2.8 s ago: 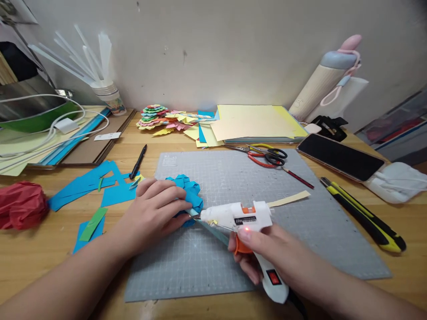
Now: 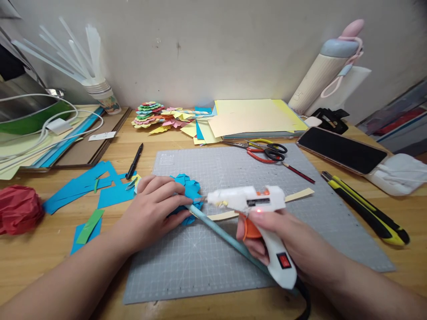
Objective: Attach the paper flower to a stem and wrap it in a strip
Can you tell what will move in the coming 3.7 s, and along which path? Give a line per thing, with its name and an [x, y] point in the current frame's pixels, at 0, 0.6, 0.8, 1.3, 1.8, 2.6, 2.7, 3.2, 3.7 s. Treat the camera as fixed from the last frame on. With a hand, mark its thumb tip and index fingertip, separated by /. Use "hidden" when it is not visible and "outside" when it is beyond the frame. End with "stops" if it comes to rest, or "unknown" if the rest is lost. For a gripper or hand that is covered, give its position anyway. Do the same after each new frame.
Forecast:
white hot glue gun: [257, 206] [245, 184] stops
left hand: [189, 209]/[192, 205] [190, 210]/[192, 205] [187, 209]/[192, 205] [188, 208]/[191, 204] [187, 207]/[189, 200] [185, 206]/[194, 212] [183, 206]/[195, 212] [181, 219]/[194, 217] [178, 222]/[192, 217]
right hand: [243, 208]/[240, 238] [240, 198]/[250, 216] [211, 236]/[198, 223] stops

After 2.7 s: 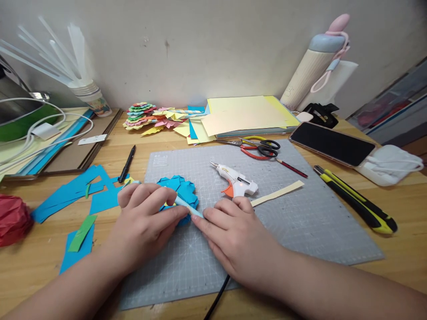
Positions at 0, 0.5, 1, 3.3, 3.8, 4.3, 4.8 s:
white hot glue gun: [238, 181] [238, 181] [238, 181] hidden outside stops
blue paper flower with light blue stem: [178, 198] [174, 196] [173, 197] [170, 205] [169, 205] [171, 202] [173, 200]
short green paper strip: [82, 233] [82, 233] [82, 233] [82, 233] [89, 228] [94, 220] [157, 216]
left hand: [176, 208]/[188, 213] [174, 221]/[188, 218] [172, 224]/[186, 218] unknown
right hand: [205, 236]/[192, 220] [206, 236]/[192, 220] [205, 236]/[191, 221] [213, 243]/[221, 241] [209, 231]/[215, 227] [211, 234]/[214, 231] [213, 234]/[219, 233]

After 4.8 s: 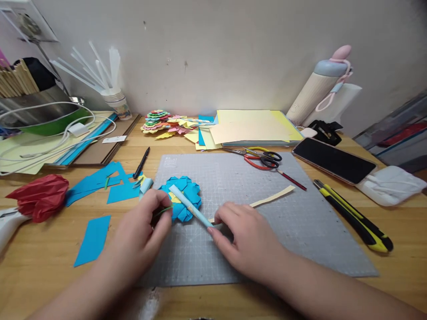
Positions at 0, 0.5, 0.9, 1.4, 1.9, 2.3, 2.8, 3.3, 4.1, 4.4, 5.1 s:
long pale yellow paper strip: [256, 204] [256, 204] [256, 204] [256, 204] [260, 210] [263, 215] stops
short green paper strip: [164, 210] [173, 211] [180, 210] [188, 208] [189, 207] [189, 208] [188, 210] hidden hidden hidden [108, 160]
left hand: [171, 212]/[171, 210] [180, 212]/[182, 212] [186, 209]/[181, 217] [190, 204]/[183, 209] [192, 203]/[185, 206] [193, 203]/[183, 208] [190, 206]/[184, 210] [187, 201]/[181, 207] [174, 182]/[167, 190] [148, 171]/[145, 178] [116, 147]/[119, 167]
right hand: [212, 230]/[217, 230] [213, 235]/[220, 235] stops

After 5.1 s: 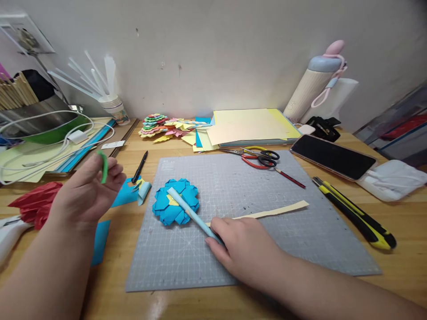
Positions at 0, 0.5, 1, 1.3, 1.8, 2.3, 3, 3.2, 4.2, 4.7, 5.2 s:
blue paper flower with light blue stem: [176, 200] [175, 188] [182, 163] [176, 170] [174, 176] [176, 178] [175, 177] [175, 177] [172, 180] stops
long pale yellow paper strip: [259, 215] [260, 215] [265, 214] [259, 216] [253, 221] [281, 260] [261, 230] [260, 230] [251, 221] stops
short green paper strip: [104, 167] [113, 178] [124, 194] stops
left hand: [111, 154]/[115, 172] [136, 177]/[131, 175] [192, 198]/[191, 197] [192, 199]/[193, 201] [185, 199]/[191, 204] [187, 201]/[193, 207] [185, 202]/[187, 209] [185, 202]/[188, 208] [185, 201]/[188, 209] [185, 203]/[187, 215] [187, 203]/[185, 212]
right hand: [211, 239]/[217, 239] [210, 233]/[217, 239] [213, 225]/[221, 231] [210, 228]/[218, 235] [207, 234]/[217, 245] [207, 239]/[216, 249] [207, 237]/[216, 249] [206, 238]/[217, 251] [206, 238]/[215, 248] [206, 243]/[219, 255] [206, 240]/[215, 249]

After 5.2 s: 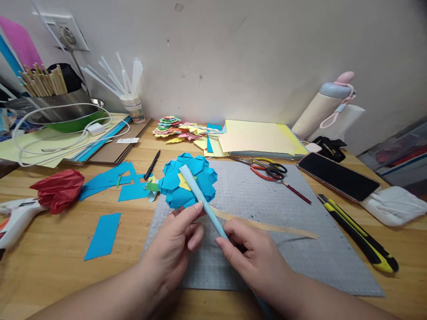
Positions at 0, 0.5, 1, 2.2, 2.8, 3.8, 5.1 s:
blue paper flower with light blue stem: [189, 180] [188, 180] [187, 180] [189, 179] [190, 179] [188, 177] [183, 173]
long pale yellow paper strip: [264, 226] [264, 228] [263, 222] [263, 224] [265, 227] [264, 223] [290, 235]
left hand: [206, 203]/[202, 211] [206, 201]/[203, 214] [205, 199]/[204, 207] [206, 201]/[207, 209] [206, 203]/[204, 215] [206, 197]/[205, 208] [197, 193]/[202, 205]
right hand: [220, 240]/[227, 250] [220, 241]/[230, 255] [221, 234]/[226, 244] [221, 240]/[230, 251] [221, 241]/[228, 251] [220, 235]/[223, 245] [213, 238]/[213, 236]

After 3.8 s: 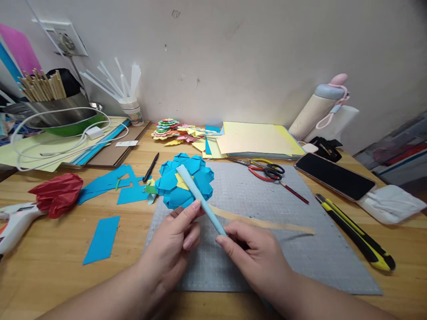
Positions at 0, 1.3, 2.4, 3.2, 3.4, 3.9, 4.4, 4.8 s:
long pale yellow paper strip: [262, 224] [286, 235] [287, 235] [285, 244] [281, 246] [267, 266] [234, 263] [234, 270]
left hand: [204, 199]/[203, 210] [195, 195]/[200, 207] [199, 196]/[203, 206] [198, 196]/[205, 208] [197, 197]/[208, 210] [200, 196]/[216, 209] [210, 204]/[222, 220] [210, 204]/[223, 216]
right hand: [218, 237]/[222, 246] [211, 239]/[211, 237] [211, 239]/[211, 238] [213, 236]/[215, 235] [213, 235]/[212, 235] [212, 235]/[214, 242] [221, 214]/[217, 255] [215, 219]/[216, 255]

